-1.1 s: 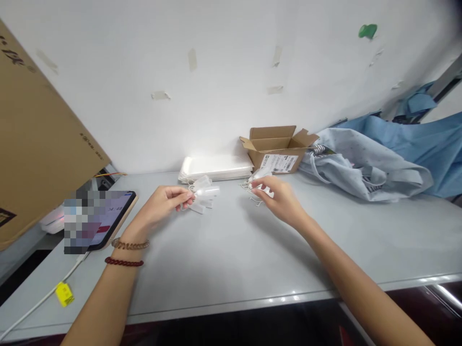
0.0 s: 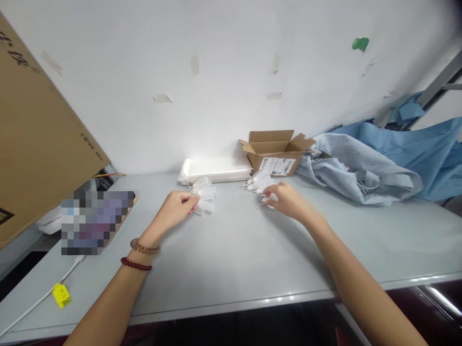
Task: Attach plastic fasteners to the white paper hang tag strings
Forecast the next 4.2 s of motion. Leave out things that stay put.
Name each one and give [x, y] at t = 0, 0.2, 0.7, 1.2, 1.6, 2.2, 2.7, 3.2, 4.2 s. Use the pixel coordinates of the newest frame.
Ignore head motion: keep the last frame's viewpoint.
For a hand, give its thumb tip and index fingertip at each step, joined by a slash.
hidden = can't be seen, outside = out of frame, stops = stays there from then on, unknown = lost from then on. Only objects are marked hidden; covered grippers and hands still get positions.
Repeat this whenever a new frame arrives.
small translucent needle-tip bottle: [273, 201] [272, 200] [245, 206] [243, 208] [244, 210] [242, 216] [245, 210] [243, 211] [203, 191]
left hand: [201, 197]/[193, 212] [209, 199]/[200, 215] [222, 203]/[225, 203] [225, 206]/[230, 211] [225, 208]/[229, 217] [227, 217]/[230, 228] [228, 212]/[232, 218] [228, 210]/[229, 218] [189, 190]/[191, 194]
right hand: [269, 201]/[263, 198] [268, 198]/[264, 196] [240, 207]/[240, 202] [236, 210]/[237, 206] [236, 212]/[237, 207] [234, 216]/[237, 216] [235, 213]/[237, 209] [233, 215]/[235, 209] [267, 200]/[262, 201]

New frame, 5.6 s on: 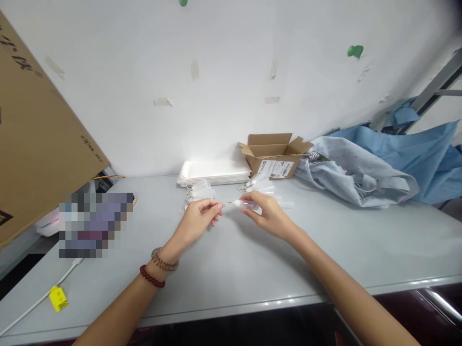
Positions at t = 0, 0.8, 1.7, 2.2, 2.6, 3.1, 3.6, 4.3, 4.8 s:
small translucent needle-tip bottle: [245, 205] [243, 207] [240, 210] [240, 209] [240, 208] [202, 195] hidden hidden hidden
small translucent needle-tip bottle: [284, 204] [284, 204] [284, 204] [284, 204] [284, 204] [283, 203] [283, 202] [254, 203] [246, 204]
left hand: [223, 205]/[224, 211] [224, 206]/[225, 214] [227, 209]/[225, 217] [227, 209]/[226, 217] [224, 207]/[225, 216] [193, 194]/[191, 201] [187, 200]/[185, 206] [222, 207]/[222, 198] [228, 213]/[229, 214]
right hand: [244, 209]/[241, 203] [241, 213]/[238, 206] [236, 214]/[234, 209] [236, 214]/[233, 209] [235, 214]/[233, 207] [263, 203]/[262, 200] [281, 206]/[280, 201] [251, 204]/[247, 209] [242, 200]/[243, 209]

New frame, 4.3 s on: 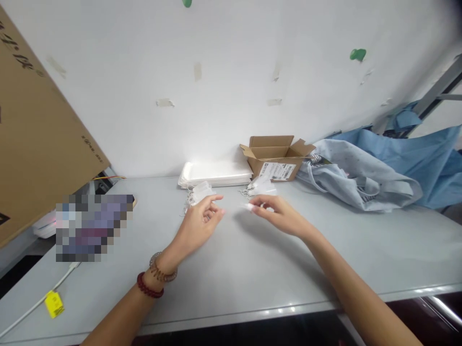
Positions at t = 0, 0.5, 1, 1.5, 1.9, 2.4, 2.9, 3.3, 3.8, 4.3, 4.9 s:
small translucent needle-tip bottle: [258, 208] [250, 209] [247, 213] [244, 215] [243, 218] [245, 216] [242, 218] [243, 219] [206, 214] [202, 219] [203, 220]
left hand: [224, 211]/[224, 201] [230, 217]/[231, 218] [228, 211]/[229, 220] [229, 212]/[231, 219] [233, 217]/[231, 228] [233, 215]/[234, 218] [229, 213]/[229, 221] [233, 214]/[233, 223] [195, 209]/[187, 220] [194, 212]/[187, 222] [193, 212]/[179, 223]
right hand: [254, 208]/[250, 212] [244, 203]/[245, 212] [241, 206]/[242, 215] [238, 209]/[238, 218] [237, 212]/[238, 213] [239, 208]/[241, 212] [237, 210]/[241, 214] [238, 210]/[243, 216] [256, 199]/[255, 199] [266, 182]/[256, 180] [266, 185]/[257, 182]

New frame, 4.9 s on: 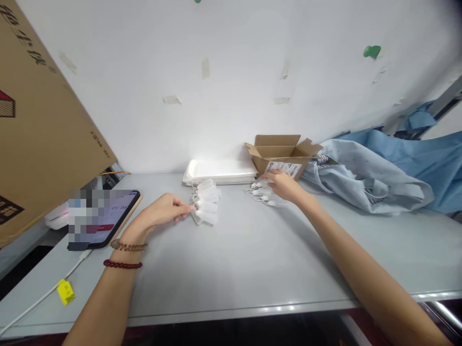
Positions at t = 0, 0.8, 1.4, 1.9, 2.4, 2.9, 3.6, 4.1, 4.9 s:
small translucent needle-tip bottle: [269, 182] [245, 196] [246, 195] [244, 198] [243, 199] [242, 200] [241, 201] [237, 208] [235, 205]
left hand: [197, 208]/[184, 219] [226, 202]/[225, 212] [220, 197]/[223, 205] [220, 197]/[222, 205] [223, 200]/[222, 210] [224, 200]/[223, 211] [223, 200]/[221, 210] [223, 200]/[221, 210] [224, 200]/[224, 204]
right hand: [271, 183]/[261, 180] [251, 195]/[243, 196] [251, 197]/[245, 193] [249, 199]/[243, 195] [248, 200]/[242, 197] [246, 201]/[241, 198] [246, 203]/[240, 200] [240, 212]/[236, 213] [239, 210]/[236, 217]

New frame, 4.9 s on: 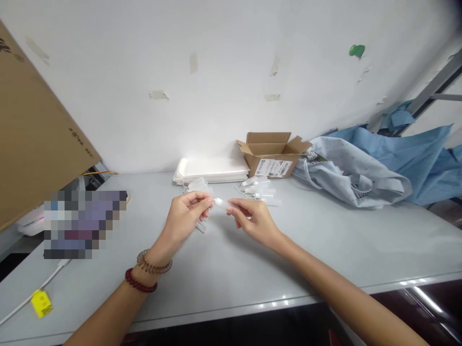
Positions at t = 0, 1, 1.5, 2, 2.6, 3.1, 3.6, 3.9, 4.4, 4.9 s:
small translucent needle-tip bottle: [225, 204] [227, 204] [199, 204] [196, 212] hidden hidden hidden hidden hidden hidden
small translucent needle-tip bottle: hidden hidden hidden [257, 190] [243, 189] [235, 197] [232, 198] [233, 199] [230, 203] [227, 207]
left hand: [214, 199]/[214, 203] [207, 194]/[207, 200] [191, 196]/[187, 203] [188, 204]/[185, 206] [205, 198]/[205, 195] [215, 200]/[215, 208] [215, 200]/[214, 211] [215, 200]/[214, 211] [216, 205]/[214, 212] [215, 206]/[213, 214]
right hand: [229, 209]/[227, 216] [232, 207]/[232, 218] [250, 194]/[247, 189] [260, 193]/[253, 188] [251, 186]/[246, 185] [244, 191]/[239, 195] [242, 193]/[236, 197] [242, 194]/[237, 198] [238, 199]/[236, 207] [234, 203]/[233, 212]

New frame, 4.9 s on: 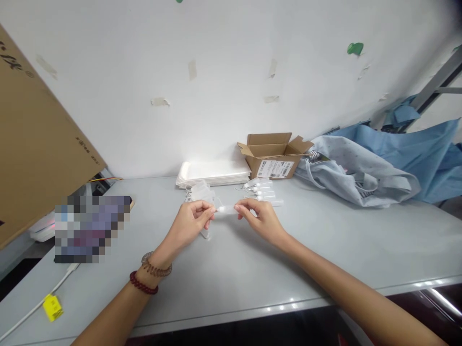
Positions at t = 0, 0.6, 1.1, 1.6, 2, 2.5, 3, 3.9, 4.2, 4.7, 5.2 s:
small translucent needle-tip bottle: [229, 210] [228, 208] [211, 200] [199, 209] hidden hidden hidden hidden hidden hidden hidden
small translucent needle-tip bottle: hidden hidden hidden hidden [252, 183] [241, 194] [236, 202] stops
left hand: [218, 209]/[215, 217] [215, 206]/[213, 217] [197, 199]/[194, 209] [189, 203]/[183, 214] [183, 190]/[182, 194] [211, 204]/[211, 199] [217, 203]/[219, 214] [218, 204]/[222, 212] [218, 204]/[221, 214] [223, 208]/[223, 219] [216, 199]/[223, 210]
right hand: [236, 206]/[235, 215] [237, 204]/[234, 212] [244, 190]/[241, 197] [253, 182]/[248, 182] [253, 184]/[245, 182] [244, 189]/[240, 198] [238, 197]/[233, 205] [240, 195]/[236, 206] [240, 195]/[238, 206] [239, 199]/[238, 210] [240, 197]/[236, 205]

